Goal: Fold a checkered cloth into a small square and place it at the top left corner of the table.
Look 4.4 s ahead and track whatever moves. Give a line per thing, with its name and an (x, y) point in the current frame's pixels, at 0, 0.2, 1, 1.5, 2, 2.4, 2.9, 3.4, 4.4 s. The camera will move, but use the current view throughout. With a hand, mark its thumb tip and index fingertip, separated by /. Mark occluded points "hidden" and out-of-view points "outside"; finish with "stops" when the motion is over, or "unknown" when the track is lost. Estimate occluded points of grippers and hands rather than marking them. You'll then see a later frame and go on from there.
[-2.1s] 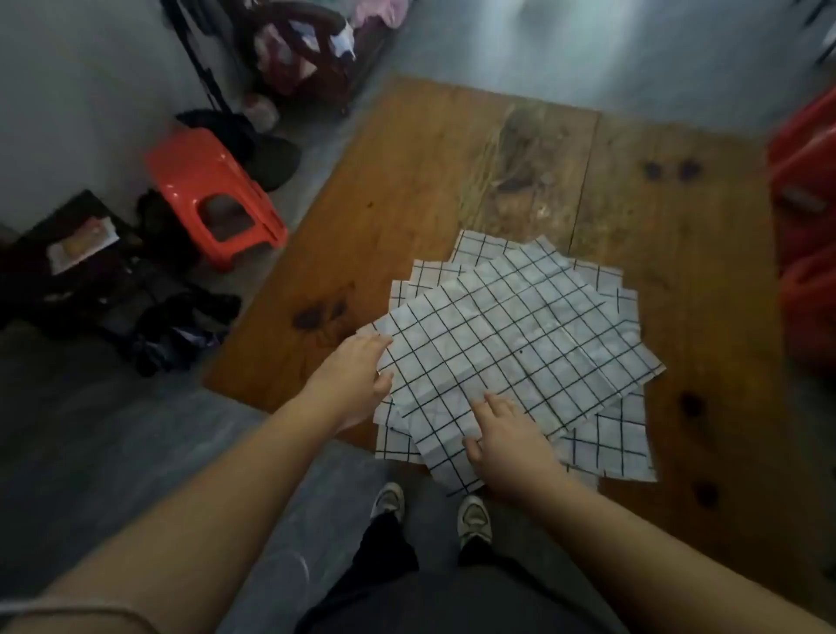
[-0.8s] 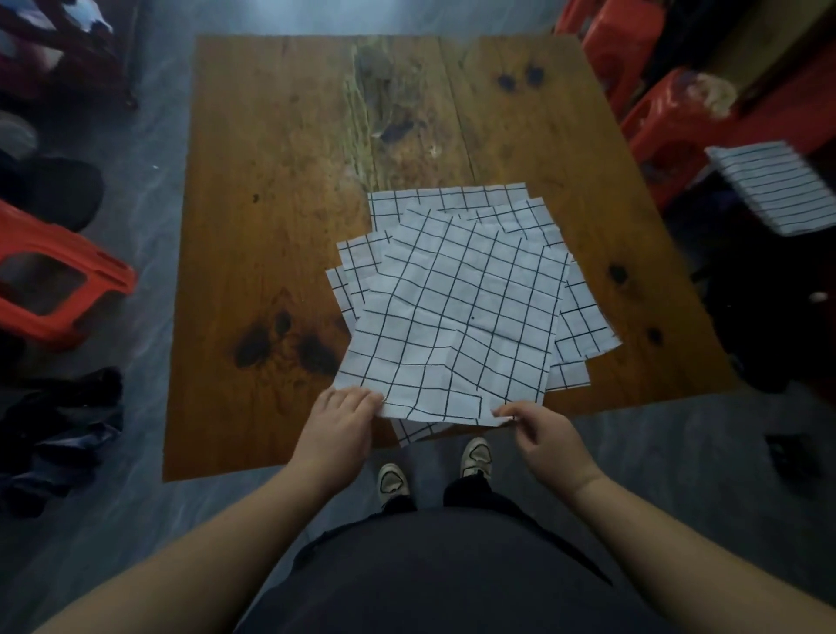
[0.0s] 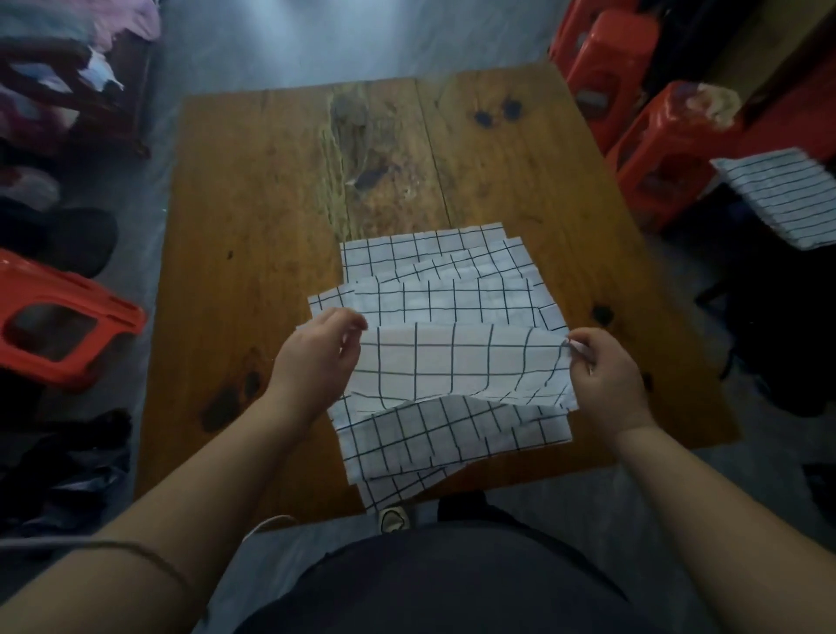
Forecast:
white checkered cloth: (457, 353) (460, 326) (457, 322) (456, 318) (450, 319) (451, 318) (462, 315) (462, 315) (474, 314)
left hand: (357, 333)/(365, 326) (362, 273)/(367, 268) (382, 374)/(362, 363) (398, 367)/(374, 345) (360, 363)/(358, 351) (378, 370)/(371, 343) (406, 399)/(405, 358) (434, 409)/(431, 364) (468, 403)/(456, 363)
right hand: (571, 348)/(561, 342) (549, 295)/(540, 293) (542, 354)/(542, 333) (525, 389)/(523, 362) (528, 394)/(524, 360) (512, 399)/(505, 356) (480, 400)/(473, 362) (473, 399)/(469, 360) (468, 404)/(466, 364)

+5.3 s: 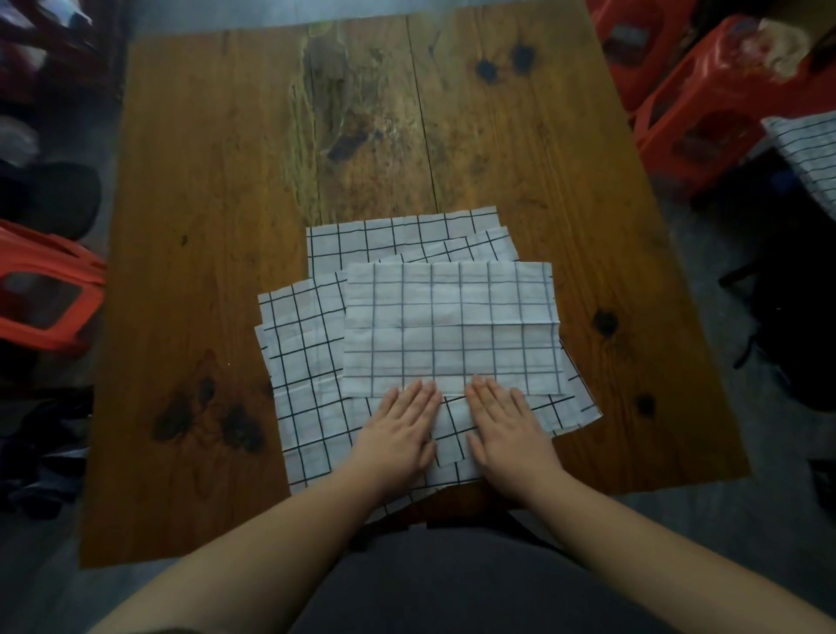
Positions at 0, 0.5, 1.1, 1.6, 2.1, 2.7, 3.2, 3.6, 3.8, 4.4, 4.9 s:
white checkered cloth: (452, 328) (455, 332) (452, 323) (413, 300) (284, 385) (261, 432) (233, 478) (206, 501) (193, 521) (177, 527) (162, 488)
left hand: (438, 434)/(436, 384) (365, 412)/(360, 388) (451, 393)/(459, 365) (364, 345)/(375, 353) (208, 390)/(228, 381) (181, 430)/(167, 385) (138, 471)/(138, 462) (110, 497)/(104, 497) (116, 508)/(112, 514) (117, 488)/(115, 494) (67, 456)/(81, 454)
right hand: (469, 428)/(471, 381) (545, 402)/(538, 398) (527, 386)/(528, 387) (514, 346)/(532, 309) (354, 344)/(349, 341) (341, 378)/(337, 351) (317, 430)/(309, 415) (308, 451)/(298, 443) (295, 475)/(277, 449) (222, 479)/(230, 483) (247, 440)/(249, 418)

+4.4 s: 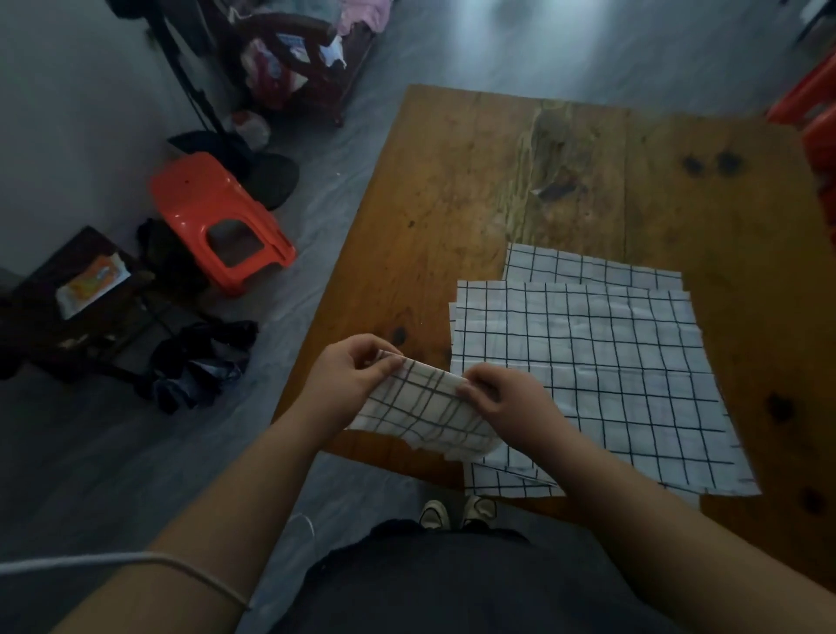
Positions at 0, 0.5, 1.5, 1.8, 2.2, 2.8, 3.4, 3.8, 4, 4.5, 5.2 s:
white checkered cloth: (423, 405) (375, 388) (367, 388) (367, 387) (359, 385) (361, 383) (366, 386) (361, 398) (355, 383) (356, 364) (372, 334)
left hand: (399, 358)/(403, 360) (327, 337)/(333, 340) (360, 386)/(374, 347) (361, 383)/(373, 342) (346, 371)/(356, 335) (364, 374)/(372, 335) (329, 373)/(334, 333) (327, 374)/(335, 329) (325, 365)/(325, 320) (349, 351)/(357, 347) (331, 331)/(344, 340)
right hand: (459, 385)/(459, 392) (445, 378)/(445, 364) (382, 375)/(395, 344) (386, 370)/(401, 335) (377, 372)/(389, 340) (365, 368)/(379, 335) (397, 358)/(404, 335) (384, 368)/(386, 360) (376, 360)/(377, 359) (365, 335)/(361, 332) (396, 317)/(383, 324)

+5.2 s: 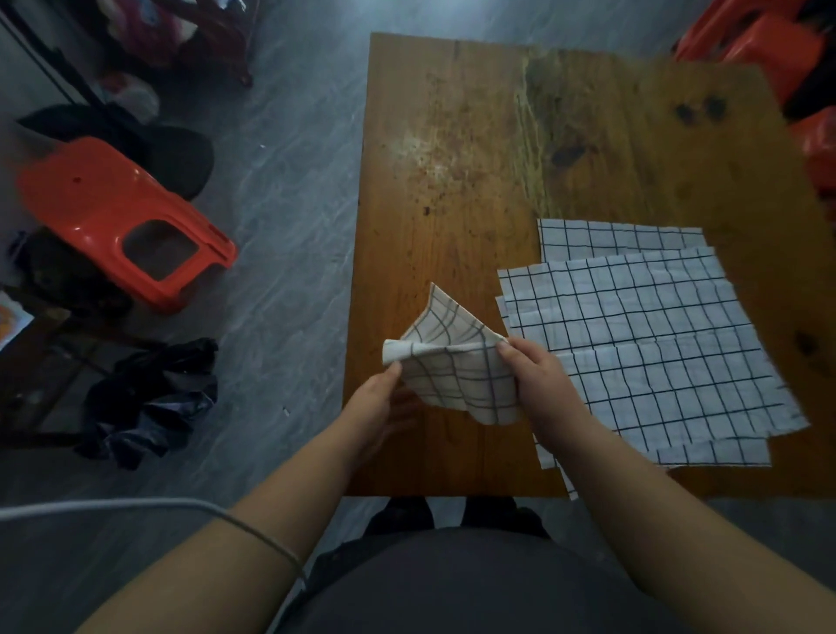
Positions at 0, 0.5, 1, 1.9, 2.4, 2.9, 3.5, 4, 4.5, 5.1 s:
white checkered cloth: (457, 362) (447, 379) (433, 381) (440, 408) (434, 412) (433, 412) (432, 411) (429, 419) (430, 419) (407, 416)
left hand: (399, 365)/(407, 369) (408, 362)/(410, 354) (389, 364)/(383, 360) (385, 388)/(384, 393) (398, 389)/(387, 352) (426, 428)/(417, 378) (430, 430)/(420, 376) (410, 426)/(408, 380) (416, 440)/(412, 378) (416, 446)/(418, 377)
right hand: (498, 343)/(480, 352) (501, 362)/(490, 368) (493, 371)/(491, 369) (495, 381)/(494, 385) (471, 384)/(474, 357) (449, 416)/(454, 373) (445, 419)/(446, 375) (466, 387)/(466, 372) (462, 396)/(473, 390) (440, 422)/(423, 402)

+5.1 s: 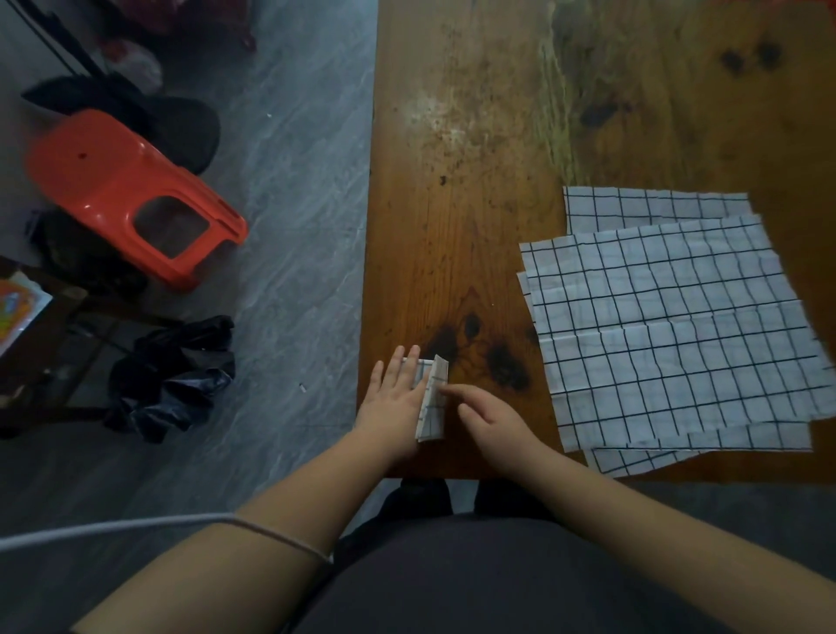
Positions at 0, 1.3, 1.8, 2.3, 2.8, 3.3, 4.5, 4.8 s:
white checkered cloth: (423, 397) (416, 392) (424, 393) (424, 393) (422, 393) (420, 397) (553, 395) (583, 402)
left hand: (433, 427)/(434, 357) (418, 395)/(414, 348) (418, 395)/(415, 349) (420, 395)/(414, 349) (419, 390)/(418, 347) (415, 389)/(413, 347) (534, 342)/(534, 354) (555, 347)/(559, 355)
right hand: (457, 404)/(440, 384) (441, 415)/(440, 365) (448, 471)/(435, 427) (441, 467)/(428, 418) (444, 406)/(436, 365) (438, 367)/(449, 358) (579, 341)/(571, 346) (604, 353)/(584, 352)

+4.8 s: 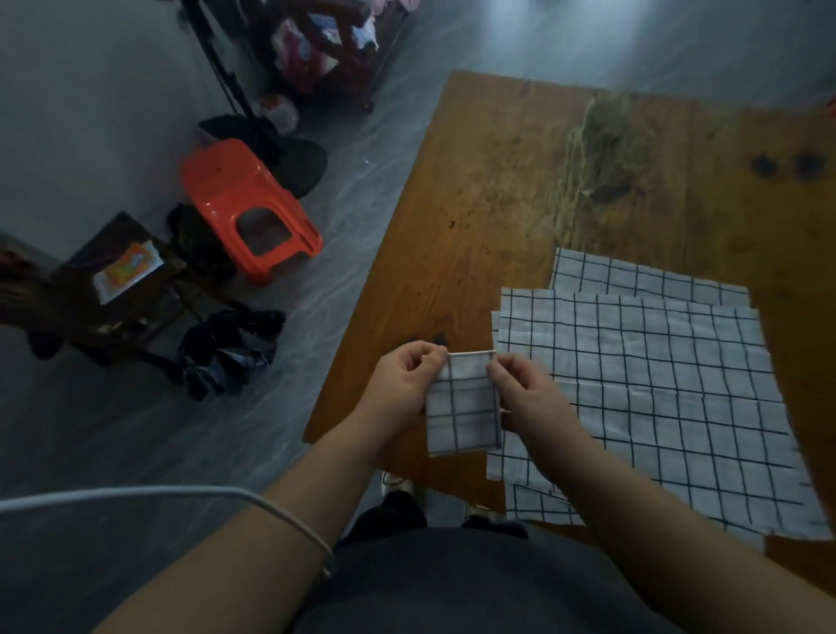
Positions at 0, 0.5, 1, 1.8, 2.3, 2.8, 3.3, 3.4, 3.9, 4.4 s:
white checkered cloth: (462, 403) (308, 400) outside (143, 78) outside outside outside outside outside outside
left hand: (446, 348)/(454, 359) (289, 385)/(300, 378) outside (124, 77)/(125, 73) outside outside outside outside outside outside
right hand: (487, 365)/(478, 364) (317, 361)/(313, 360) (22, 348)/(17, 354) (160, 74)/(162, 80) outside outside outside outside outside outside

